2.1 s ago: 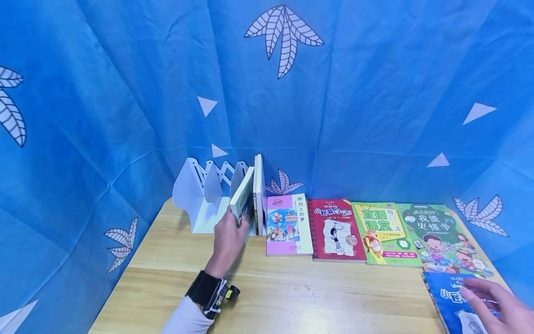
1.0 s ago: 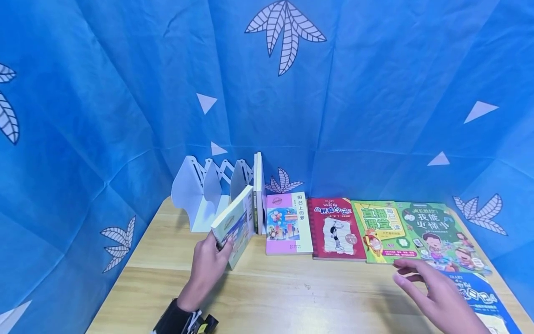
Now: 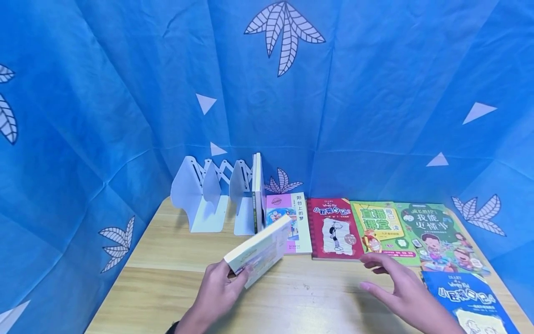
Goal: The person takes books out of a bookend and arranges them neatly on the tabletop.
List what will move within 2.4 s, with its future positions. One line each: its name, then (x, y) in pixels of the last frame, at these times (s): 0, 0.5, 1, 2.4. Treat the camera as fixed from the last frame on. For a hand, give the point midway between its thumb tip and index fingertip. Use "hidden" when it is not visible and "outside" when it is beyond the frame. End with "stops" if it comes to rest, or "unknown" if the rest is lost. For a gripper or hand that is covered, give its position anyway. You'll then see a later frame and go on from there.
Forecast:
cream book with blue sky picture: (261, 253) (290, 279) (306, 296) (368, 281)
left hand: (246, 263) (274, 282) (291, 295) (248, 226)
right hand: (353, 269) (330, 274) (322, 289) (385, 275)

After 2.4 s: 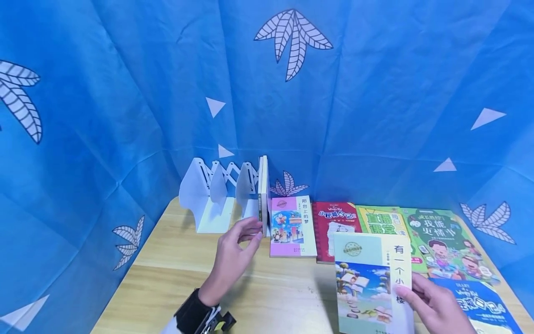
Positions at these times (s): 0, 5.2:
cream book with blue sky picture: (373, 286) (403, 306)
dark red Sherlock Holmes book: (260, 196) (246, 221)
left hand: (254, 227) (229, 224)
right hand: (390, 280) (417, 303)

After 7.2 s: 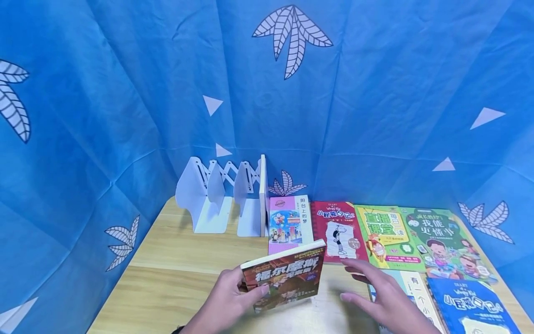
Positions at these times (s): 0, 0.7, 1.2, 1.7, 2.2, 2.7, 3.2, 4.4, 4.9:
dark red Sherlock Holmes book: (285, 277) (304, 290) (305, 291) (311, 291) (319, 287) (324, 291) (327, 294) (335, 304) (340, 304)
left hand: (265, 280) (282, 288) (283, 288) (281, 280) (270, 262) (267, 254) (265, 250) (248, 219) (249, 211)
right hand: (333, 275) (319, 280) (323, 284) (329, 285) (337, 281) (339, 284) (341, 290) (346, 301) (352, 305)

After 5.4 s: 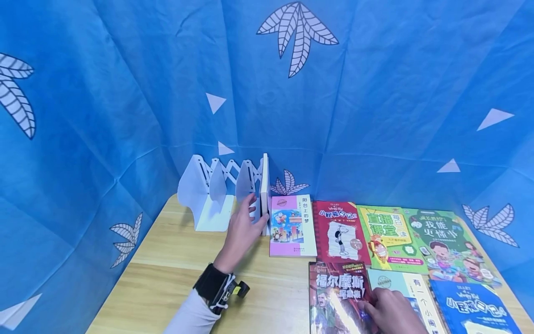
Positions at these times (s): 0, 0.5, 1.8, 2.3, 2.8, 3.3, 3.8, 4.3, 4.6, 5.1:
pale lavender book with a deer: (265, 193) (265, 193) (264, 193) (263, 193) (263, 193) (263, 196) (261, 200) (256, 210) (254, 214) (250, 223)
left hand: (254, 204) (257, 203) (256, 204) (255, 203) (255, 204) (254, 208) (251, 214) (245, 224) (243, 229) (236, 235)
right hand: (355, 309) (359, 312) (362, 315) (359, 312) (357, 304) (354, 299) (354, 297) (353, 295) (353, 295) (349, 293)

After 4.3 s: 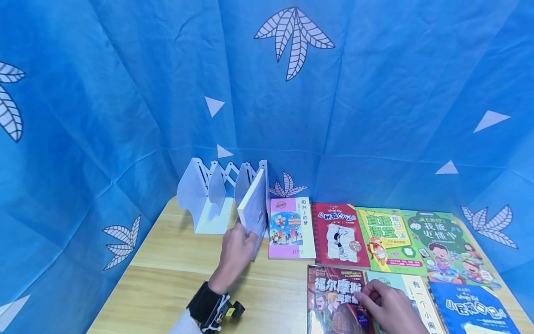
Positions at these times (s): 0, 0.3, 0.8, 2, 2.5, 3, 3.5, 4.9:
pale lavender book with a deer: (255, 212) (252, 215) (249, 224) (250, 249) (259, 257) (271, 274) (281, 287) (268, 290)
left hand: (244, 226) (242, 231) (235, 237) (234, 262) (242, 269) (253, 282) (259, 292) (236, 261)
right hand: (352, 297) (352, 297) (348, 295) (329, 280) (318, 276) (305, 273) (300, 269) (285, 283)

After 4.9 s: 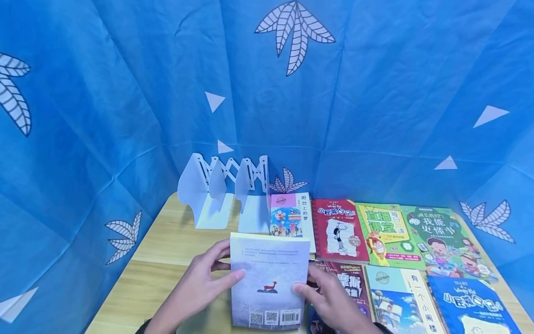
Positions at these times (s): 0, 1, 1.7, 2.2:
pale lavender book with a deer: (269, 283) (268, 290) (275, 295) hidden
left hand: (237, 255) (223, 245) (222, 247) unknown
right hand: (285, 277) (282, 292) (292, 300) unknown

